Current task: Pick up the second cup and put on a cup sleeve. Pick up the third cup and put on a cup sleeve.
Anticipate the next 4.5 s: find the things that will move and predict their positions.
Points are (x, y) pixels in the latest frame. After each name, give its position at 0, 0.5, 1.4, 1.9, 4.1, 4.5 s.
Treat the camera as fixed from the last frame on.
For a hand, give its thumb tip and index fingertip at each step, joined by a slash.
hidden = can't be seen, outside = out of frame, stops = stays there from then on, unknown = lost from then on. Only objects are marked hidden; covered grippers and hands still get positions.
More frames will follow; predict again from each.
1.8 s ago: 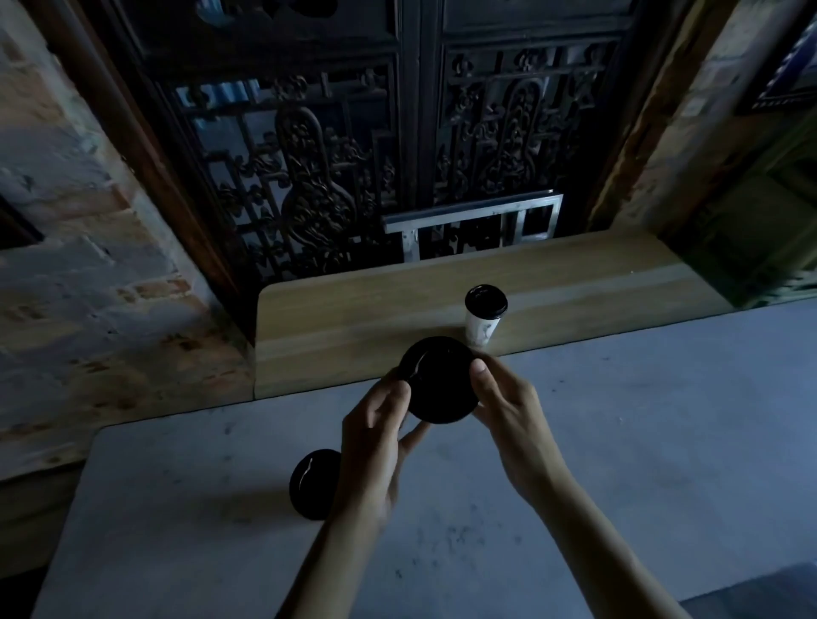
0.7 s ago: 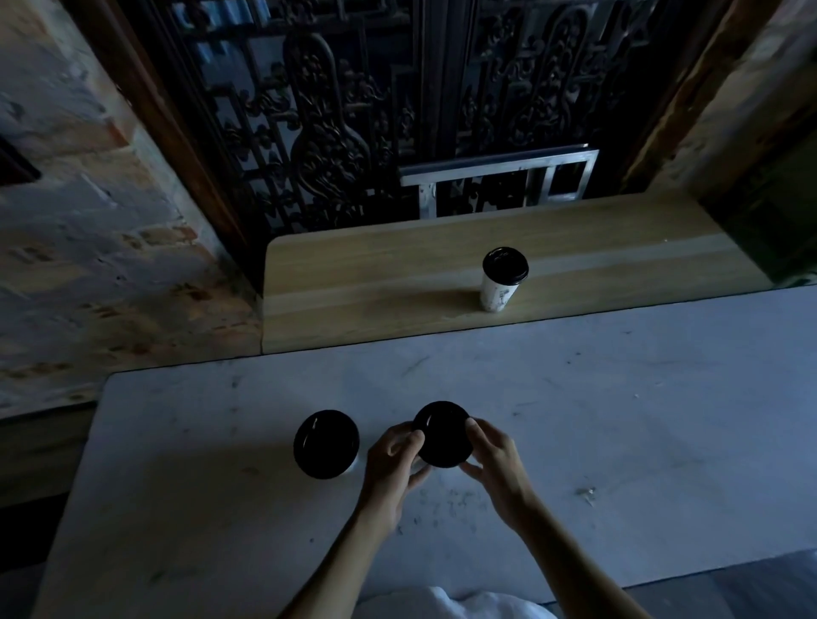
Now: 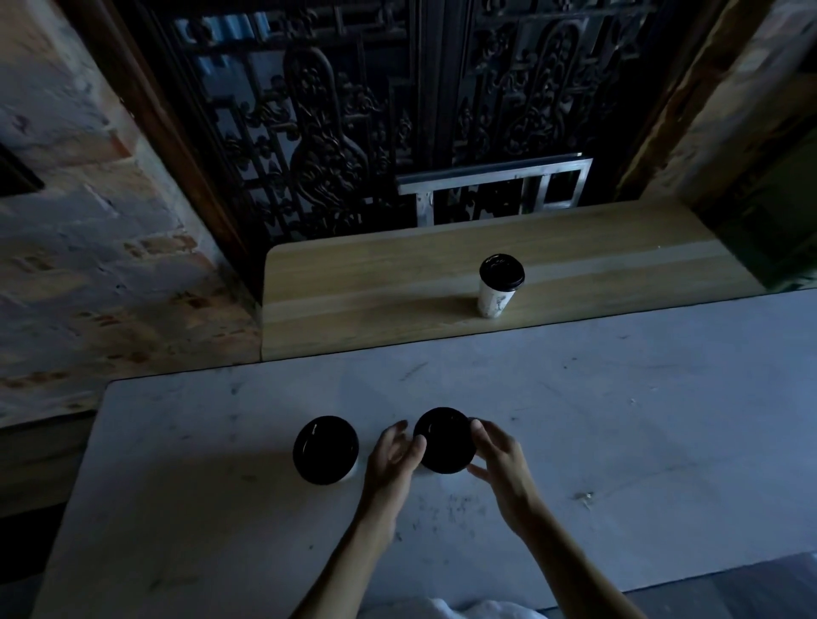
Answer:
white printed paper cup with black lid: (498, 287) (498, 287) (498, 287) (500, 286) (707, 352) (709, 350)
left hand: (424, 432)/(410, 419) (467, 380)/(432, 341) (529, 281)/(502, 250) (518, 280)/(504, 255) (673, 286)/(687, 262) (654, 270)/(712, 268)
right hand: (466, 416)/(456, 423) (524, 369)/(535, 339) (534, 301)/(543, 276) (488, 294)/(492, 274) (738, 403)/(699, 267) (755, 401)/(699, 263)

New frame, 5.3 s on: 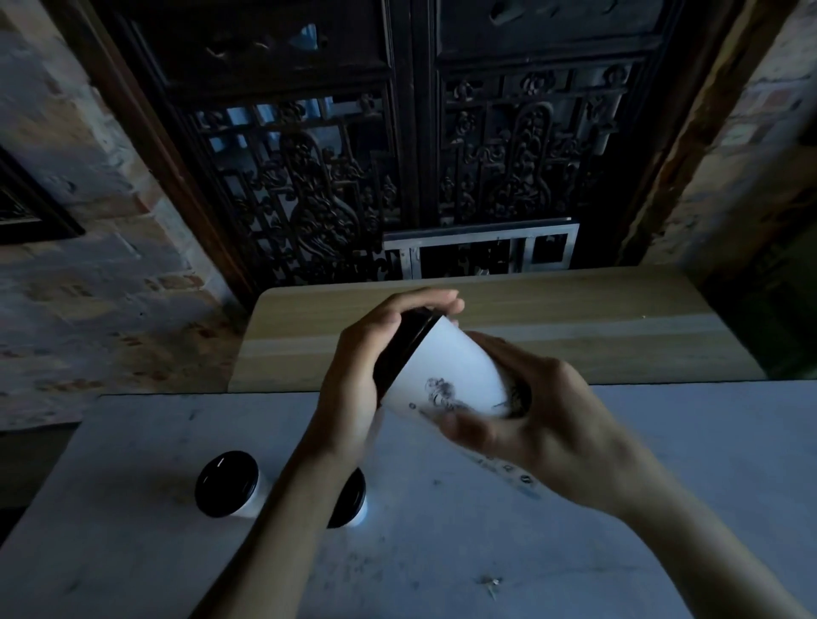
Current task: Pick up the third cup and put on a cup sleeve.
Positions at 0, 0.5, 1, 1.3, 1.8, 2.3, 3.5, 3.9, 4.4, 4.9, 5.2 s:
white printed paper cup with black lid: (456, 396) (474, 409) (485, 402) (477, 391) (466, 383) (467, 383) (472, 381) (480, 387) (475, 376) (473, 376) (480, 386)
left hand: (396, 311)/(453, 297) (406, 314)/(454, 301) (418, 311)/(468, 300) (421, 303)/(464, 289) (430, 297)/(462, 301) (425, 293)/(454, 313) (421, 289)/(463, 303) (439, 295)/(473, 310) (428, 293)/(472, 308) (436, 292)/(468, 311) (424, 290)/(466, 303)
right hand: (432, 425)/(439, 347) (456, 396)/(448, 394) (476, 380)/(448, 402) (466, 376)/(461, 390) (460, 381)/(463, 337) (476, 362)/(461, 346) (485, 367)/(459, 361) (485, 383)/(466, 348) (460, 400)/(481, 324) (462, 398)/(476, 322) (482, 387)/(463, 343)

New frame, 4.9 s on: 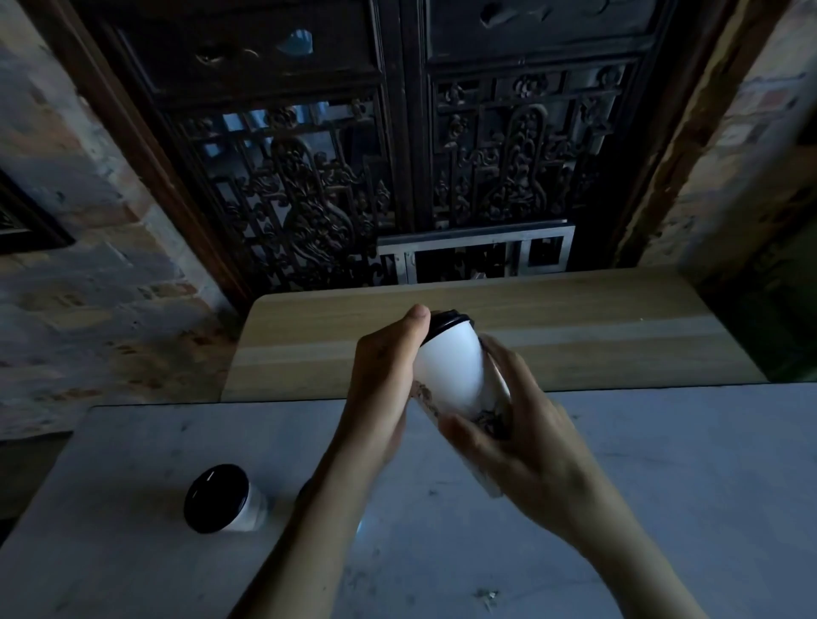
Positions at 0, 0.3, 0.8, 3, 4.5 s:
white printed paper cup with black lid: (460, 393) (467, 403) (462, 399) (546, 358) (550, 359)
left hand: (422, 305)/(456, 324) (409, 303)/(453, 316) (427, 303)/(445, 341) (488, 357)/(484, 331) (477, 357)/(531, 371)
right hand: (446, 418)/(463, 336) (467, 406)/(449, 359) (454, 412)/(456, 353) (575, 318)/(547, 305) (553, 329)/(525, 295)

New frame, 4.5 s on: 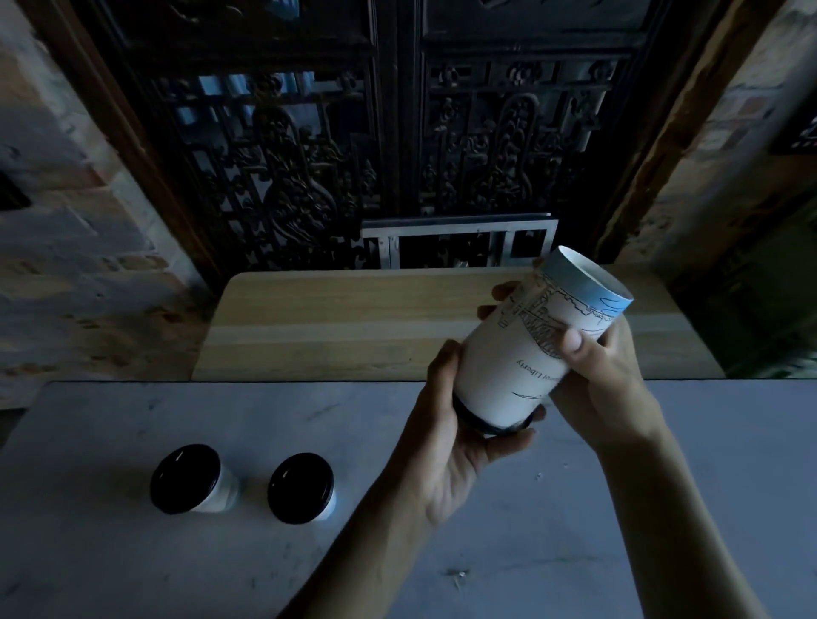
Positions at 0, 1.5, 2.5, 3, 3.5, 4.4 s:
white printed paper cup with black lid: (536, 345) (520, 334) (526, 324) (515, 317) stops
left hand: (464, 340)/(515, 357) (478, 343)/(494, 347) (507, 362)/(513, 344) (515, 361)/(475, 320) (483, 341)/(514, 349) (508, 346)/(503, 329)
right hand: (545, 312)/(515, 279) (526, 295)/(507, 297) (545, 279)/(513, 266) (528, 271)/(525, 267) (530, 281)/(511, 281) (528, 280)/(524, 272)

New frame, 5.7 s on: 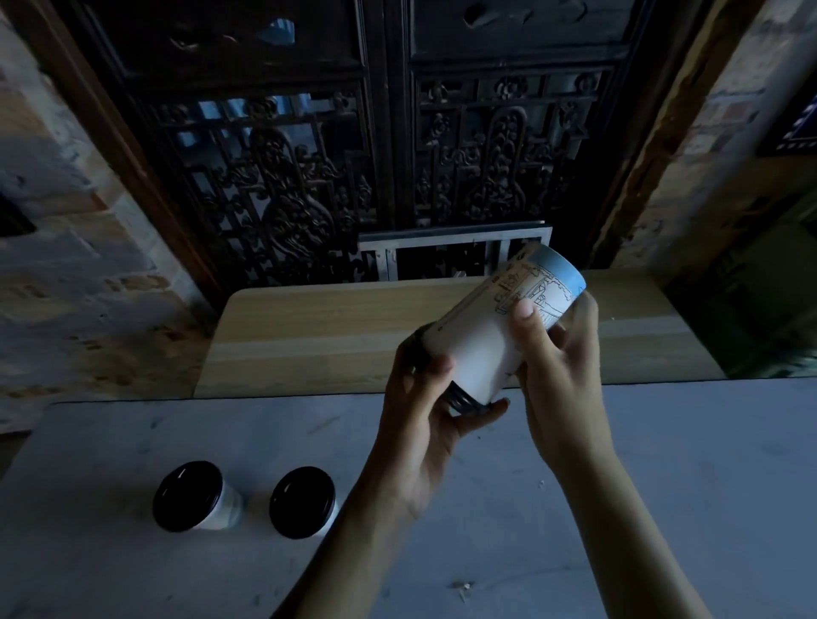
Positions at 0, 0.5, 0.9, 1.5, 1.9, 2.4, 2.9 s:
white printed paper cup with black lid: (495, 329) (459, 346) (455, 374) (431, 452) (417, 489) (410, 506) (415, 515)
left hand: (468, 355)/(464, 328) (462, 356)/(453, 335) (414, 362)/(435, 348) (394, 444)/(405, 434) (388, 482)/(397, 477) (384, 497)/(391, 495) (390, 502)/(395, 509)
right hand: (517, 293)/(532, 280) (456, 364)/(458, 317) (504, 360)/(479, 329) (462, 440)/(438, 430) (443, 476)/(425, 474) (434, 493)/(420, 500) (439, 499)/(428, 503)

